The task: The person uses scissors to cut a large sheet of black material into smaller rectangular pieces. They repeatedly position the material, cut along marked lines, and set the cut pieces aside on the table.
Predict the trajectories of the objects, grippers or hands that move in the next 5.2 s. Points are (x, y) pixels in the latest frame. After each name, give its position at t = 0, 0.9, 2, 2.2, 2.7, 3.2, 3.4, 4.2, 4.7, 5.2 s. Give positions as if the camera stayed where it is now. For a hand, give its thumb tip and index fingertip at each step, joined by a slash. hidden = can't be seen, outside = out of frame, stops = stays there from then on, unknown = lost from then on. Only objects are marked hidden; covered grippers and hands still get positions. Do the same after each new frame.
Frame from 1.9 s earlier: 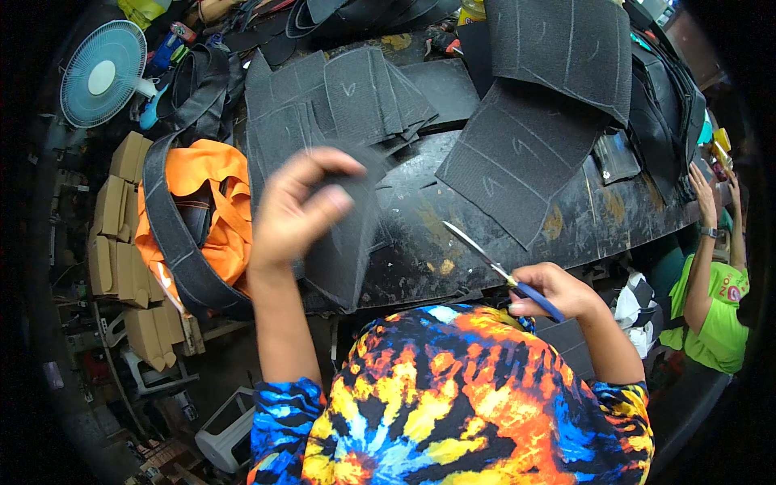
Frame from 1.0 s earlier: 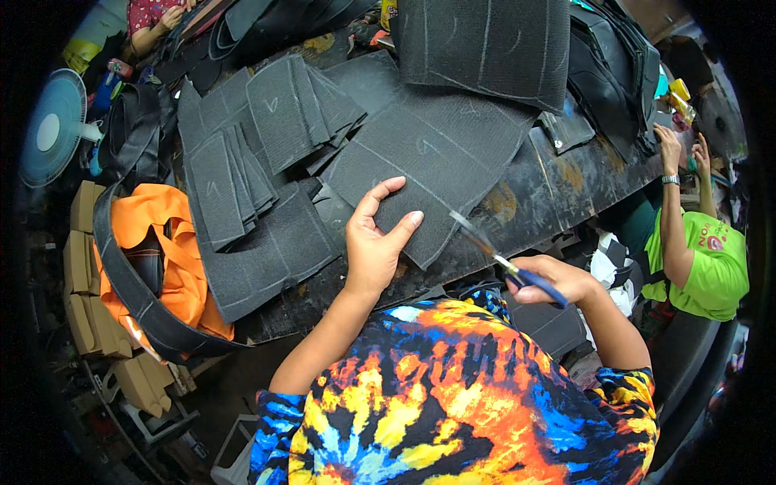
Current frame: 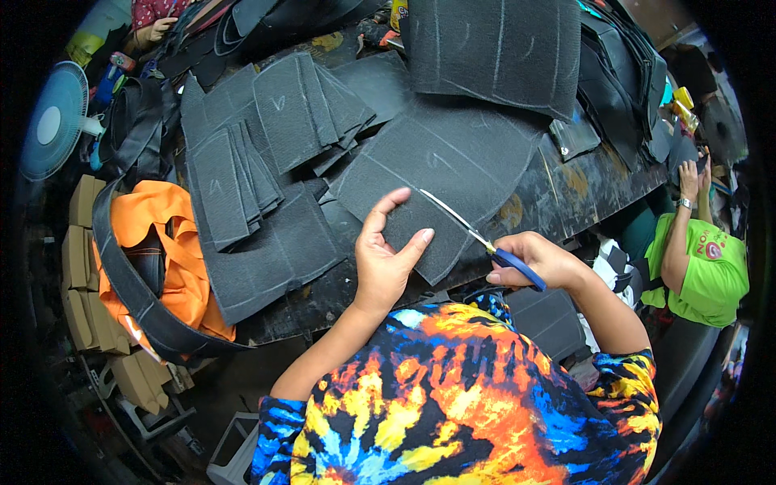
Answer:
blue-handled scissors: (487, 245) (457, 222) (483, 191) (488, 248) (484, 262) (535, 257) (515, 255) (501, 257) (496, 245) (469, 228)
long black sheet with chalk lines: (479, 119) hidden (496, 90) (496, 90) (496, 90) (496, 90) (496, 90) (490, 102) stops
black rectangular piece marked 9: hidden hidden (426, 278) (378, 273) (371, 260) (280, 121) stops
right hand: (489, 282)/(505, 277) (458, 253)/(484, 261) (481, 260)/(478, 243) (502, 285)/(493, 285) (486, 304)/(491, 293) (533, 283)/(541, 288) (515, 286)/(525, 286) (496, 290)/(503, 287) (492, 281)/(506, 281) (462, 259)/(478, 265)

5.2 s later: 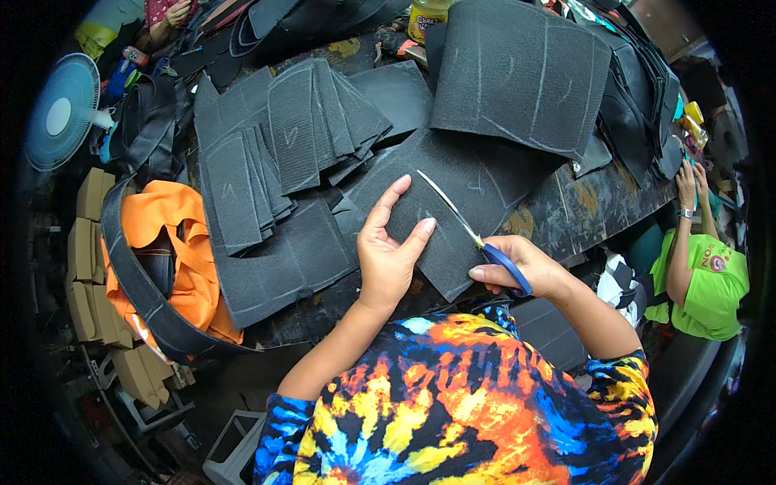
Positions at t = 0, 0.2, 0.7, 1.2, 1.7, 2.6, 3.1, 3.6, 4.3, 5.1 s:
blue-handled scissors: (478, 241) (466, 222) (473, 247) (469, 268) (464, 264) (603, 174) (511, 306) (496, 289) (486, 268) (457, 219)
long black sheet with chalk lines: (503, 119) (508, 118) (515, 112) (515, 112) (515, 112) (523, 132) (521, 139) (522, 144) (514, 147) (508, 152)
black rectangular piece marked 9: hidden (429, 236) (375, 258) (363, 279) (233, 201) (238, 191) stops
left hand: (432, 224)/(407, 180) (437, 230)/(410, 180) (394, 246)/(394, 211) (388, 279)/(395, 236) (229, 171)/(217, 147) (399, 170)/(383, 152) (436, 232)/(419, 191) (439, 234)/(417, 187) (431, 225)/(415, 184) (433, 236)/(417, 193)
right hand: (469, 272)/(484, 278) (460, 254)/(469, 257) (479, 288)/(477, 276) (467, 303)/(487, 293) (467, 299)/(480, 292) (589, 182)/(573, 191) (514, 336)/(516, 328) (485, 318)/(496, 318) (475, 297)/(487, 298) (447, 251)/(448, 253)

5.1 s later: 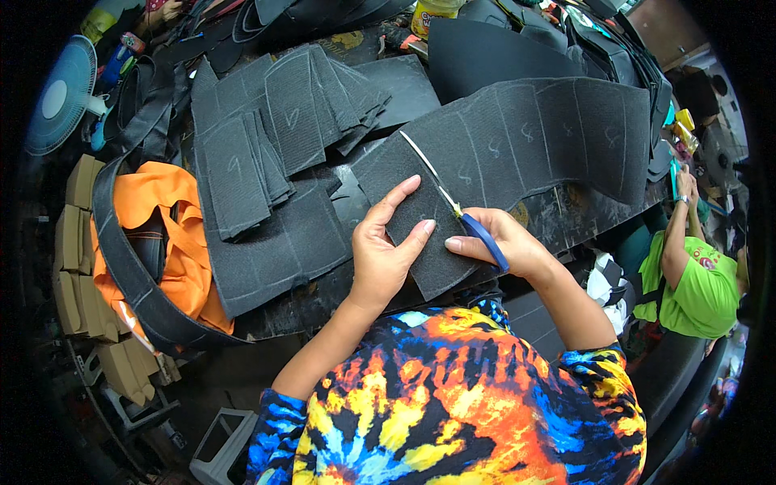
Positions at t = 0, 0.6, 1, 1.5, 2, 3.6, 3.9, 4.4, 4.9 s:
blue-handled scissors: (456, 210) (481, 196) (474, 213) (474, 275) (498, 283) (489, 264) (498, 266) (480, 237) (469, 218)
long black sheet with chalk lines: (509, 143) (536, 141) (536, 141) (536, 141) (536, 141) (528, 151) (526, 155) (519, 162) (515, 163)
black rectangular piece marked 8: (412, 218) (398, 235) (420, 288) (374, 261) (285, 128) (309, 93) stops
left hand: (432, 225)/(417, 182) (387, 224)/(321, 146) (435, 284)/(430, 186) (385, 245)/(393, 211) (275, 95)/(264, 53) (464, 234)/(453, 197) (443, 180)/(429, 139) (442, 198)/(431, 155) (439, 206)/(427, 162)
right hand: (446, 241)/(445, 244) (465, 251)/(464, 232) (461, 267)/(469, 253) (477, 318)/(480, 303) (505, 316)/(505, 313) (475, 297)/(486, 299) (490, 295)/(494, 298) (467, 263)/(465, 264) (455, 244)/(450, 246)

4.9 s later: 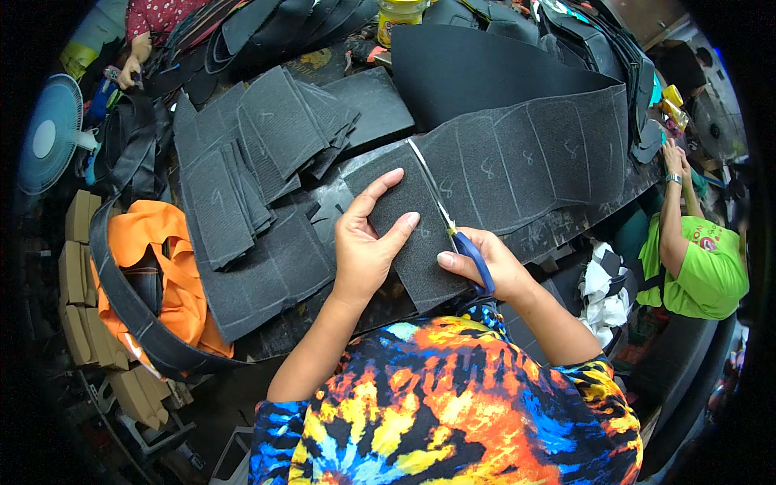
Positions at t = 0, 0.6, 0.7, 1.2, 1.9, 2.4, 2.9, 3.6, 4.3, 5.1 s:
blue-handled scissors: (450, 228) (456, 280) (454, 280) (444, 278) (514, 311) (498, 301) (489, 284) (478, 278) (455, 224) (467, 212)
long black sheet with chalk lines: (491, 167) (508, 166) (508, 166) (508, 166) (508, 166) (513, 172) (512, 173) (497, 183) (501, 182) (535, 191)
black rectangular piece marked 8: (410, 230) (355, 280) (355, 281) (354, 293) (223, 202) stops
black rectangular piece marked 8: hidden hidden hidden hidden hidden hidden hidden hidden (417, 237) (403, 281)
left hand: (418, 220)/(402, 176) (374, 277)/(383, 243) (376, 279)/(382, 244) (377, 296)/(387, 261) (198, 173)/(174, 139) (453, 219)/(446, 181) (455, 232)/(447, 196) (426, 227)/(415, 178) (429, 249)/(419, 197) (414, 273)/(393, 172)
right hand: (437, 256)/(434, 257) (463, 324)/(465, 301) (455, 319)/(466, 301) (444, 312)/(463, 303) (522, 332)/(521, 337) (496, 334)/(495, 329) (476, 315)/(481, 316) (465, 308)/(475, 311) (447, 253)/(440, 254) (461, 264)/(457, 250)

